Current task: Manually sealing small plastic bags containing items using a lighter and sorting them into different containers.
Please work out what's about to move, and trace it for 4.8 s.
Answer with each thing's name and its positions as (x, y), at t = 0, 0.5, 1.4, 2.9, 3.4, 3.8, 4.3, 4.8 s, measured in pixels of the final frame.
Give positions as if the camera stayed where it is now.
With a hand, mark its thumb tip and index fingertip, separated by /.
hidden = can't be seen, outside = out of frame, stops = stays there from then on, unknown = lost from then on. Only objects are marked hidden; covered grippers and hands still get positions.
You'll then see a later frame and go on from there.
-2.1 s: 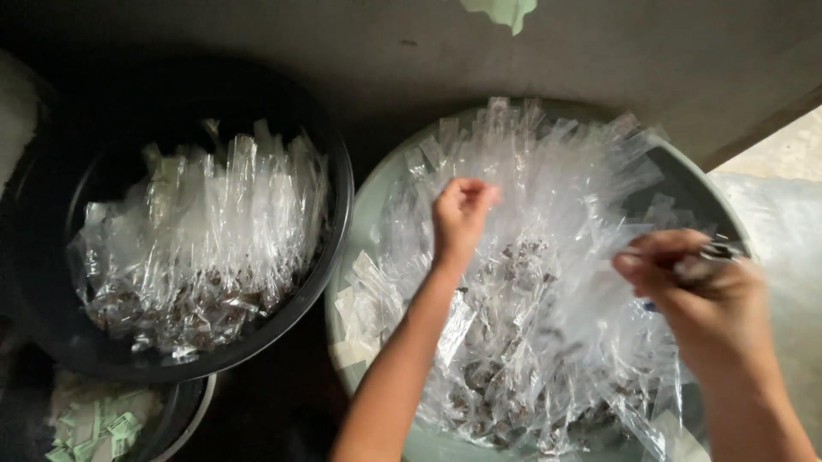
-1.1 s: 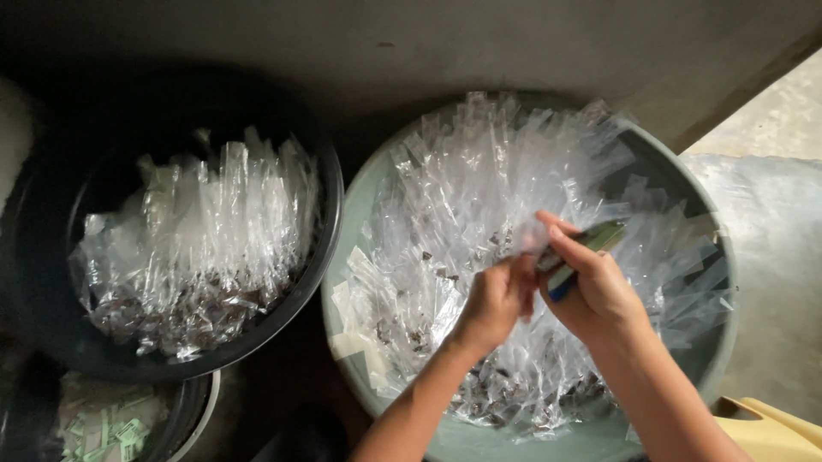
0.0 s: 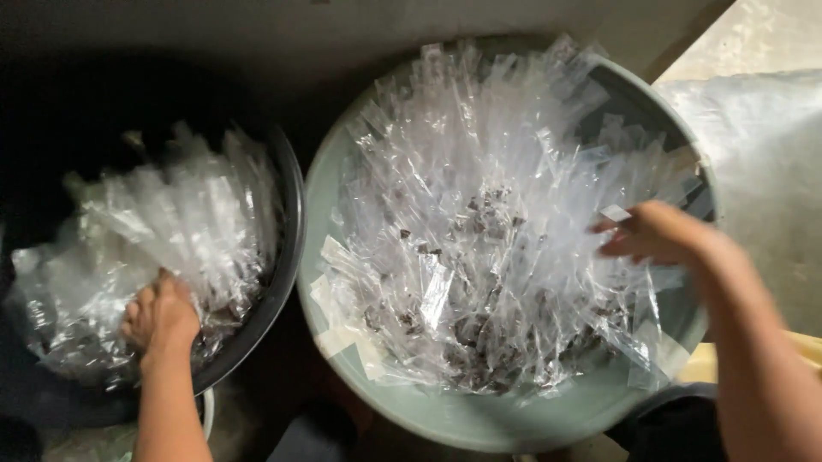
blue and metal stapler: (619, 218) (629, 188) (703, 191) (648, 194) (628, 205) (614, 213) (601, 208) (556, 207)
bunch of small clear plastic bags: hidden hidden (610, 239) (540, 236) (536, 254) (533, 251) (523, 254) (505, 258)
left hand: (180, 285)/(166, 273) (495, 242)/(488, 214) (489, 200)/(528, 217) (507, 218)/(492, 189) (512, 238)/(510, 220) (494, 243)/(519, 251) (529, 269)/(540, 288) (502, 266)/(512, 288)
right hand: (602, 252)/(593, 232) (602, 209)/(606, 214) (647, 206)/(639, 198) (580, 203)/(577, 145) (574, 228)/(554, 164) (561, 243)/(534, 196) (541, 232)/(548, 223) (559, 165)/(512, 201)

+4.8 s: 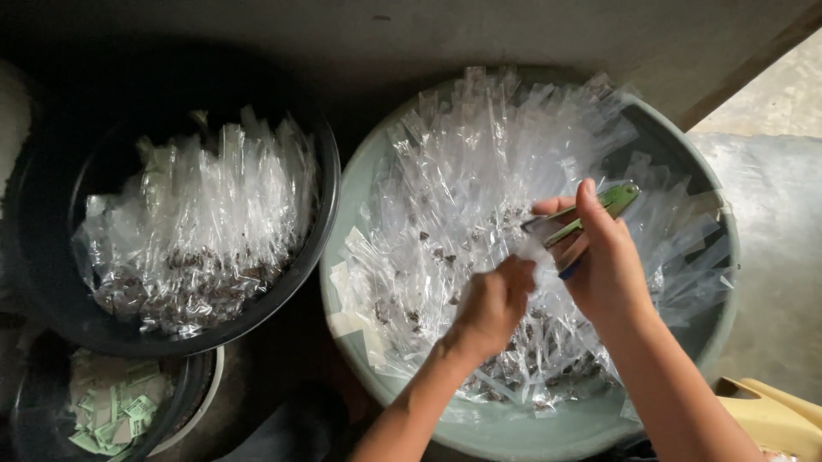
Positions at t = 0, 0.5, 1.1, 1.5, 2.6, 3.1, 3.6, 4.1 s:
blue and metal stapler: (584, 218) (645, 194) (502, 214) (539, 207) (581, 217) (602, 208) (634, 200) (556, 230)
bunch of small clear plastic bags: (530, 261) (445, 252) (162, 233) hidden hidden hidden hidden hidden
bunch of small clear plastic bags: hidden hidden hidden hidden (500, 229) (527, 250) (530, 233) (492, 260)
left hand: (526, 268)/(533, 290) (426, 291)/(444, 271) (207, 227)/(149, 208) (464, 208)/(420, 203) (488, 215)/(486, 209) (497, 265)/(510, 246) (476, 257)/(485, 249) (474, 255)/(491, 271)
right hand: (592, 180)/(543, 210) (657, 152)/(642, 177) (488, 221)/(500, 228) (508, 214)/(514, 207) (536, 213)/(536, 208) (559, 217)/(560, 218) (583, 201)/(586, 203) (509, 249)/(510, 253)

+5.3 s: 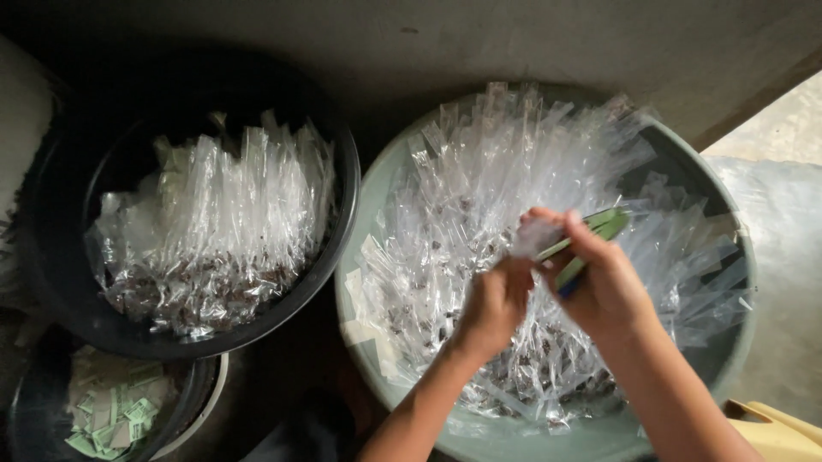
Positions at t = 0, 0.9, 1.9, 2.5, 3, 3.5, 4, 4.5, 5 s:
blue and metal stapler: (582, 239) (674, 218) (662, 192) (663, 225) (611, 241) (611, 242) (624, 237) (607, 240) (618, 241)
bunch of small clear plastic bags: (527, 254) (218, 206) hidden hidden hidden hidden hidden hidden hidden
bunch of small clear plastic bags: hidden hidden (494, 128) (555, 240) (534, 254) (530, 254) (540, 262) (528, 257) (529, 266)
left hand: (534, 262)/(543, 282) (248, 227)/(218, 205) (488, 150)/(487, 131) (528, 243)/(528, 246) (507, 239)/(514, 228) (515, 239)/(500, 225) (534, 265)/(531, 241) (534, 265)/(523, 241) (517, 260)/(539, 280)
right hand: (573, 208)/(539, 209) (639, 210)/(640, 215) (611, 195)/(608, 182) (620, 207)/(623, 208) (557, 255)/(546, 227) (558, 251)/(551, 220) (573, 233)/(572, 227) (561, 247)/(549, 225) (566, 256)/(560, 238)

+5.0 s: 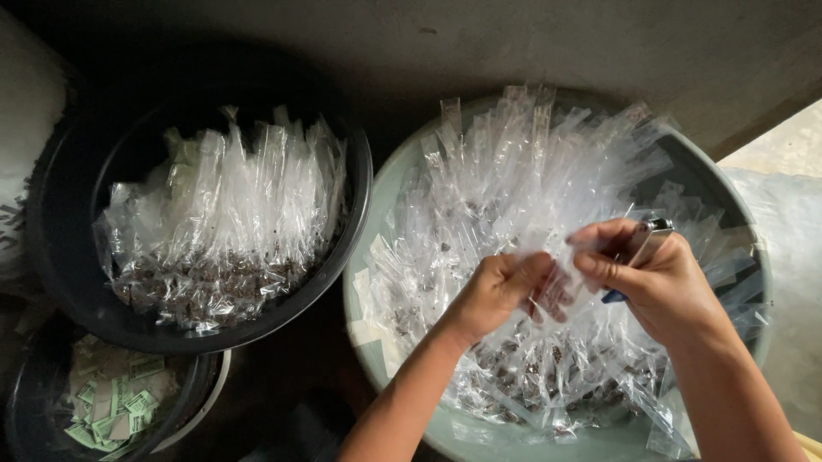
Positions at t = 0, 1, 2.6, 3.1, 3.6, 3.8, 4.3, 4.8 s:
blue and metal stapler: (642, 250) (634, 254) hidden hidden (658, 289) (673, 273) (713, 271) (670, 243)
bunch of small clear plastic bags: (550, 272) (552, 283) (292, 152) (233, 195) hidden hidden hidden hidden
bunch of small clear plastic bags: hidden hidden hidden hidden hidden hidden (510, 145) (573, 244)
left hand: (539, 265)/(560, 287) (542, 281)/(558, 266) (293, 199)/(285, 202) (264, 229)/(216, 189) (273, 219)/(208, 180) (308, 201)/(266, 164) (521, 163)/(510, 157) (573, 242)/(576, 231)
right hand: (588, 263)/(582, 245) (584, 264)/(604, 286) unknown

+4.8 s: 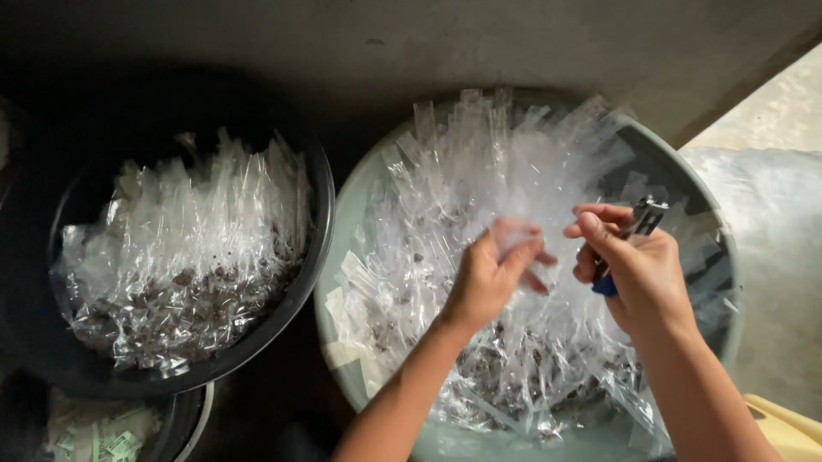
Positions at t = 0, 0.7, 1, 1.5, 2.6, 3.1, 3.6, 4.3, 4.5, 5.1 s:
blue and metal stapler: (635, 235) (653, 241) (708, 236) (659, 249) (617, 258) (619, 256) (627, 260) (720, 258) (689, 252) (617, 264)
bunch of small clear plastic bags: (539, 244) (568, 265) (597, 259) (563, 276) (547, 288) (545, 290) (550, 298) (589, 271) (568, 259) (543, 293)
left hand: (537, 243)/(541, 231) (541, 289)/(548, 277) (482, 269)/(485, 260) (477, 275)/(477, 273) (527, 293)/(516, 283) (521, 301)/(525, 291) (524, 304)/(543, 318) (476, 265)/(465, 259) (458, 252)/(447, 256) (528, 270)/(530, 263)
right hand: (591, 223)/(585, 217) (608, 228)/(600, 217) (645, 221)/(655, 220) (600, 249)/(606, 247) (572, 269)/(554, 239) (574, 263)/(569, 260) (575, 279)/(560, 241) (647, 251)/(660, 243) (614, 247)/(619, 243) (566, 281)/(559, 253)

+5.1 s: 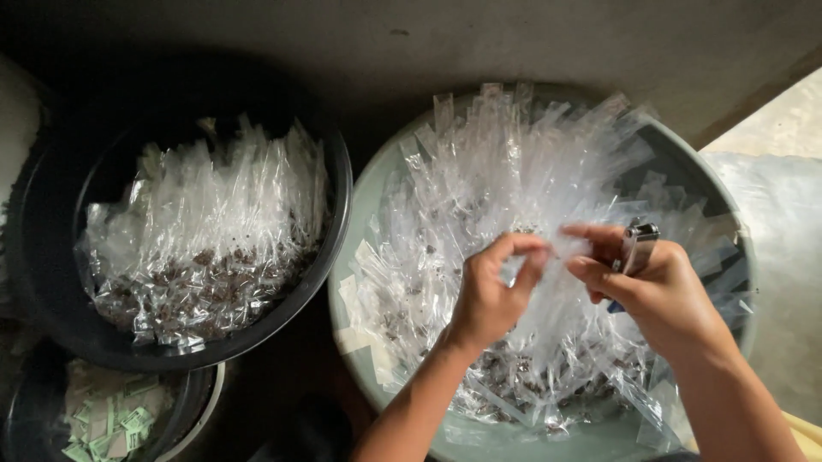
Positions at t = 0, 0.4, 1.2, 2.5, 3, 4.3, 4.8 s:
blue and metal stapler: (633, 257) (673, 239) (736, 225) (817, 154) (684, 210) (788, 206) (790, 203)
bunch of small clear plastic bags: (559, 282) (573, 273) (502, 300) hidden hidden hidden hidden
bunch of small clear plastic bags: hidden hidden hidden (684, 169) (577, 229) (634, 207) (631, 227)
left hand: (546, 259)/(548, 252) (573, 286)/(578, 317) (470, 330)/(486, 313) (543, 163)/(539, 159) (541, 247)/(537, 220) (461, 201)/(448, 188) (456, 219)/(455, 234)
right hand: (581, 271)/(575, 245) (623, 230)/(619, 209) (754, 185)/(730, 207) (749, 134)/(753, 132) (626, 200)/(618, 182) (713, 190)/(719, 188) (705, 196)/(719, 188)

